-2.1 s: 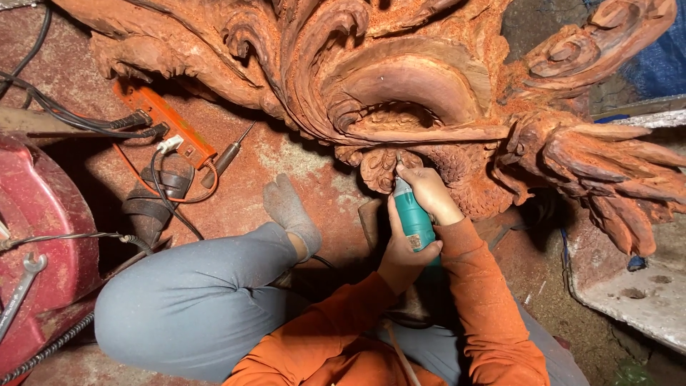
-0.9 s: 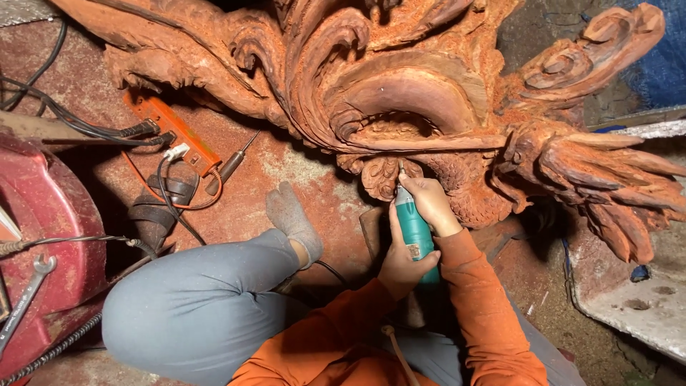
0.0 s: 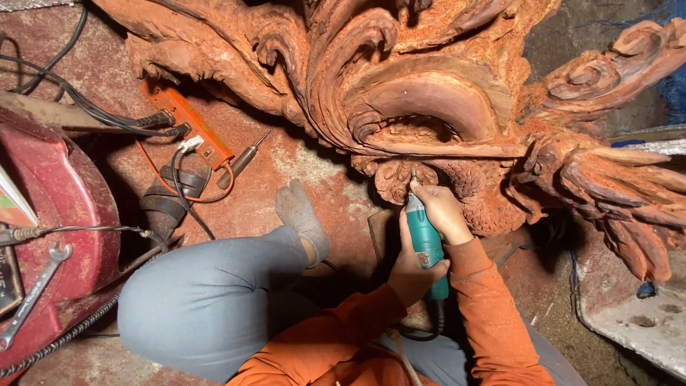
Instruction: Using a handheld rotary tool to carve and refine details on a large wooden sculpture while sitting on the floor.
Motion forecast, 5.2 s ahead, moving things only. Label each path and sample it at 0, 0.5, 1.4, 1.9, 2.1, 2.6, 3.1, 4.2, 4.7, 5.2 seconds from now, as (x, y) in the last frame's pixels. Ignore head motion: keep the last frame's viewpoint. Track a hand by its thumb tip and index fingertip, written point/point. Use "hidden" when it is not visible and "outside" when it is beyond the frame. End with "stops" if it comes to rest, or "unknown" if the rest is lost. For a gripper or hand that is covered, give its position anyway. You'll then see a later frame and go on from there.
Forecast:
teal rotary tool: (427, 241) (416, 241) (403, 239) (404, 244) (404, 251) (414, 265) (444, 250) (449, 238) (445, 239) (437, 251)
left hand: (451, 262)/(401, 208) (440, 267)/(396, 210) (425, 264)/(391, 203) (428, 271)/(393, 209) (428, 281)/(393, 219) (440, 296)/(398, 235) (464, 273)/(419, 226) (483, 263)/(423, 221) (474, 263)/(419, 220) (470, 275)/(414, 230)
right hand: (411, 181)/(422, 211) (408, 192)/(409, 214) (403, 189)/(403, 213) (403, 195)/(402, 218) (403, 201)/(400, 224) (408, 207)/(409, 230) (427, 193)/(429, 215) (424, 186)/(432, 208) (420, 188)/(427, 209) (418, 196)/(423, 218)

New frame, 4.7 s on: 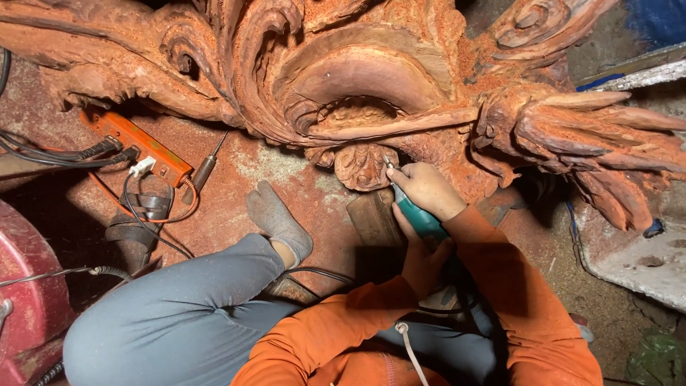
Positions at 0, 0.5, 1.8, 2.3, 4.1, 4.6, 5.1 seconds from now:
teal rotary tool: (422, 220) (417, 233) (406, 279) (397, 282) (393, 285) (387, 270) (385, 255)
left hand: (453, 240)/(392, 206) (455, 252)/(393, 215) (423, 309)/(384, 254) (417, 335)/(389, 264) outside (395, 281)/(352, 232) (412, 264)/(361, 215)
right hand: (390, 171)/(403, 190) (385, 181)/(399, 201) (399, 217)/(387, 228) (396, 208)/(383, 224) (404, 216)/(382, 231) (393, 204)/(374, 217) (384, 197)/(370, 208)

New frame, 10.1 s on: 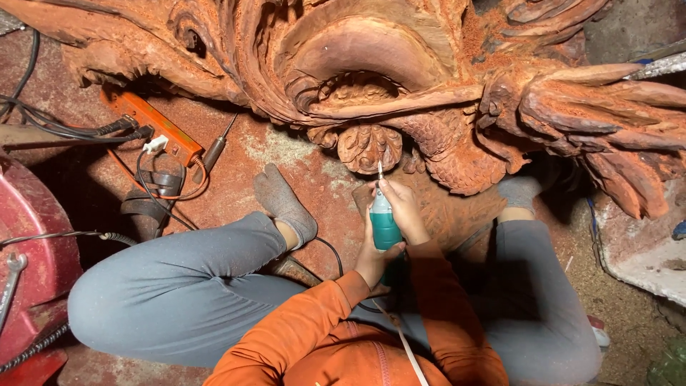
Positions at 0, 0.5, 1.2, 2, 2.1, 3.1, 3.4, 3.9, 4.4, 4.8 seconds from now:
teal rotary tool: (385, 232) (384, 235) (379, 229) (371, 219) (372, 219) (371, 216) (377, 212) (378, 209) (375, 211) (371, 214)
left hand: (408, 242)/(365, 202) (401, 240)/(366, 204) (398, 241)/(360, 199) (391, 228)/(356, 189) (390, 231)/(352, 192) (392, 225)/(353, 190) (398, 215)/(352, 186) (399, 216)/(366, 183) (402, 216)/(365, 183) (395, 220)/(357, 186)
right hand: (377, 182)/(368, 190) (374, 183)/(366, 191) (369, 178)/(361, 192) (370, 163)/(359, 183) (369, 166)/(358, 184) (371, 163)/(362, 184) (370, 158)/(363, 179) (375, 156)/(367, 179) (377, 159)/(365, 180) (373, 162)/(364, 177)

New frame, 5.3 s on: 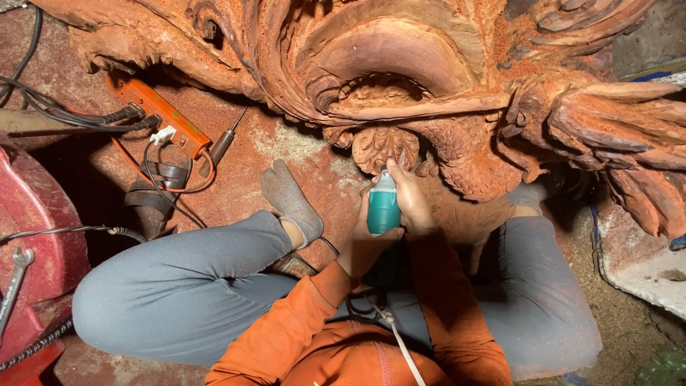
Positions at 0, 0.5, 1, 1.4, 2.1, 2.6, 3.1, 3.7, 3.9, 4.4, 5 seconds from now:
teal rotary tool: (383, 214) (380, 222) (370, 226) (371, 223) (401, 216) (405, 211) (404, 215) (387, 229) (376, 233) (364, 236) (356, 235)
left hand: (407, 224)/(378, 182) (396, 236)/(375, 194) (395, 236)/(362, 193) (394, 238)/(361, 193) (423, 232)/(388, 191) (429, 220)/(378, 201) (423, 230)/(388, 211) (421, 244)/(379, 201) (404, 240)/(357, 203) (390, 241)/(357, 199) (382, 243)/(353, 199)
right hand: (391, 161)/(380, 177) (391, 167)/(373, 184) (383, 171)/(369, 186) (381, 166)/(367, 184) (381, 168)/(378, 188) (384, 167)/(382, 187) (385, 169)/(381, 187) (384, 176)/(372, 195) (372, 182)/(365, 190) (371, 175)/(358, 192) (371, 177)/(358, 195)

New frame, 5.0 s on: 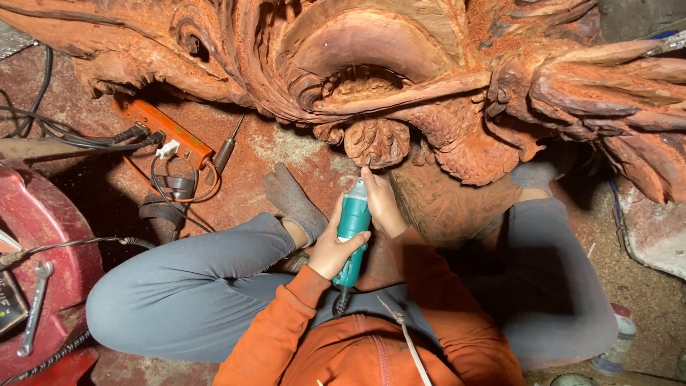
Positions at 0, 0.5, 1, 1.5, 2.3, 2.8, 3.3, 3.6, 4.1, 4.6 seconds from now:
teal rotary tool: (353, 228) (359, 235) (364, 237) (369, 233) (381, 234) (381, 235) (395, 231) (398, 230) (425, 214) (437, 205)
left hand: (375, 233)/(346, 193) (381, 237)/(350, 198) (385, 236)/(353, 200) (395, 241)/(355, 206) (406, 238)/(367, 201) (407, 241)/(366, 205) (421, 237)/(382, 197) (424, 234)/(382, 197) (454, 231)/(425, 201) (456, 218)/(445, 198)
right hand: (363, 169)/(354, 189) (368, 175)/(360, 193) (368, 177)/(363, 195) (364, 182)/(364, 194) (382, 177)/(377, 192) (379, 178)/(376, 194) (399, 171)/(388, 187) (394, 170)/(387, 186) (402, 166)/(406, 170) (410, 163)/(419, 172)

